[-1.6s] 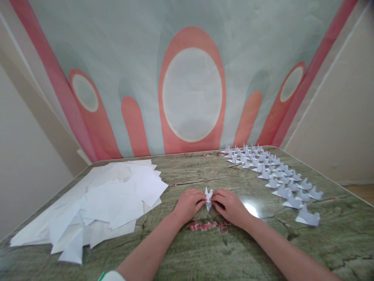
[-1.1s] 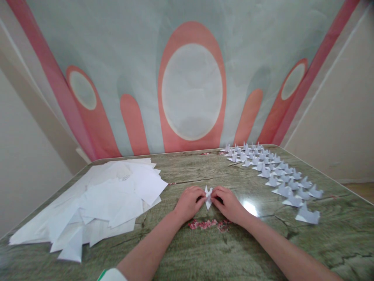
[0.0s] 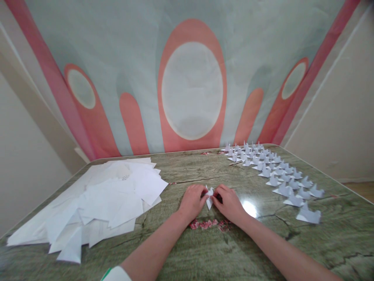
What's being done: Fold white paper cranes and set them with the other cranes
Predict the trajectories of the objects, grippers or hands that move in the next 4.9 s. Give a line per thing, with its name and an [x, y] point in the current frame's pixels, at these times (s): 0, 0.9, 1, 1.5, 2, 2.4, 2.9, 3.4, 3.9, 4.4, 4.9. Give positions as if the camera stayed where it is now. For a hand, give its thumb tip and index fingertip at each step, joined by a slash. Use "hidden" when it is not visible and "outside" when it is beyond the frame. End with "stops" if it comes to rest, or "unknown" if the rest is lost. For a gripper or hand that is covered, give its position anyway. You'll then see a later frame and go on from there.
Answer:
left hand: [209, 197]/[208, 195] [205, 208]/[212, 200] [206, 209]/[212, 201] [208, 210]/[212, 201] [211, 209]/[213, 201] [209, 206]/[213, 202] [209, 206]/[213, 202] [210, 210]/[213, 193] [211, 211]/[213, 193] [212, 212]/[213, 193] [211, 209]/[213, 192]
right hand: [213, 197]/[215, 199] [214, 196]/[214, 198] [214, 196]/[214, 197] [216, 204]/[210, 202] [218, 203]/[212, 204] [219, 204]/[213, 205] [218, 203]/[213, 203] [222, 195]/[217, 195] [216, 198]/[215, 193] [215, 196]/[213, 192] [218, 195]/[214, 190]

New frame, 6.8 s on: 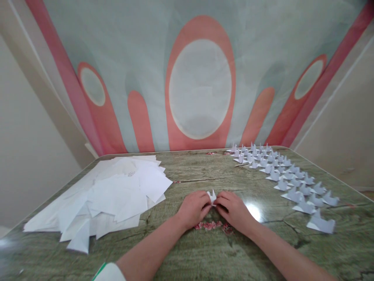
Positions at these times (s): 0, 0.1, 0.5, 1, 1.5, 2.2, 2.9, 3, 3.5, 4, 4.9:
left hand: [212, 207]/[212, 207] [212, 207]/[212, 208] [210, 204]/[209, 205] [211, 202]/[210, 204] [211, 203]/[209, 204] [211, 204]/[209, 202] [212, 204]/[211, 201] [211, 203]/[211, 201] [211, 204]/[211, 202] [213, 211]/[213, 209] [213, 214]/[214, 206]

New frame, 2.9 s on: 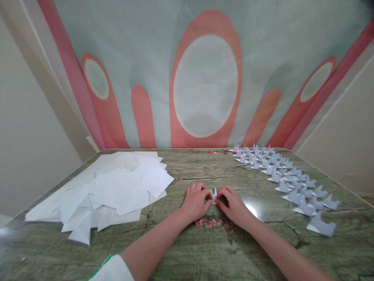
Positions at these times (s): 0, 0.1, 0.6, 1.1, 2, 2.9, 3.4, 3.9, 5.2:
left hand: [213, 202]/[212, 199] [212, 201]/[212, 199] [213, 201]/[212, 200] [214, 208]/[214, 207] [215, 212]/[215, 204] [213, 208]/[212, 207] [208, 203]/[211, 202] [211, 204]/[208, 193] [212, 199]/[211, 200]
right hand: [219, 200]/[218, 200] [220, 201]/[218, 201] [222, 207]/[212, 202] [220, 205]/[214, 203] [222, 208]/[214, 201] [223, 208]/[216, 204] [217, 199]/[218, 190] [218, 200]/[218, 189] [218, 201]/[216, 196]

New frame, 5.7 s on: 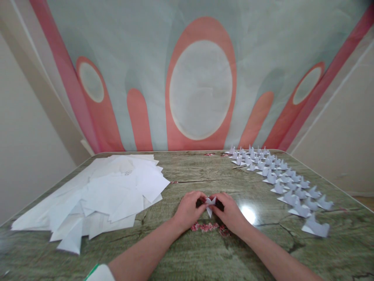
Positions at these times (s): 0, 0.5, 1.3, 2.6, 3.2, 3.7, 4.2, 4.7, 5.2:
left hand: [208, 205]/[208, 202] [211, 208]/[207, 207] [211, 205]/[210, 209] [210, 203]/[205, 211] [208, 200]/[202, 206] [209, 201]/[203, 208] [209, 201]/[204, 206] [208, 200]/[206, 203] [207, 198]/[207, 200]
right hand: [212, 206]/[209, 202] [213, 203]/[212, 206] [212, 202]/[211, 206] [213, 201]/[214, 208] [211, 202]/[211, 206] [213, 203]/[214, 208] [213, 203]/[215, 207] [214, 201]/[216, 206] [216, 197]/[218, 204]

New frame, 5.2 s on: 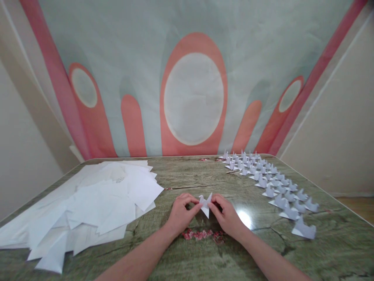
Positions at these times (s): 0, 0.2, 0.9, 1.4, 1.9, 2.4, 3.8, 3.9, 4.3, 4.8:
white paper crane: [205, 205] [204, 203] [202, 201] [200, 202] [200, 206] [203, 201] [236, 171] stops
left hand: [201, 205]/[201, 207] [199, 204]/[199, 207] [202, 206]/[202, 208] [198, 208]/[199, 209] [196, 207]/[196, 194] [200, 209]/[202, 208] [203, 207]/[202, 209] stops
right hand: [210, 204]/[212, 210] [210, 201]/[210, 206] [207, 206]/[204, 206] [204, 207]/[204, 205] [205, 206]/[204, 210] [207, 202]/[209, 209] [238, 174]/[239, 176] stops

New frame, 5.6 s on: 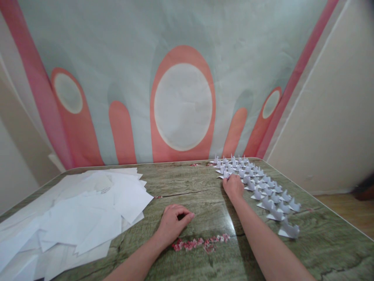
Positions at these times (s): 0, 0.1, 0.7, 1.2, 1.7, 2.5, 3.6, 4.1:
white square paper sheet: [133, 201] [133, 201] [133, 201] [136, 202] [137, 202] [198, 233] [198, 230] [199, 229]
left hand: [193, 215]/[192, 220] [193, 214]/[192, 220] [159, 217]/[154, 200] [145, 210]/[134, 196] [141, 206]/[136, 194] [194, 240]/[199, 240] [190, 230]/[191, 236] [194, 243]/[197, 228]
right hand: [227, 178]/[230, 179] [228, 178]/[231, 178] [211, 211]/[210, 203] [208, 233]/[204, 228] [208, 232]/[204, 227] [209, 239]/[199, 231] [206, 226]/[205, 235] [206, 221]/[208, 229]

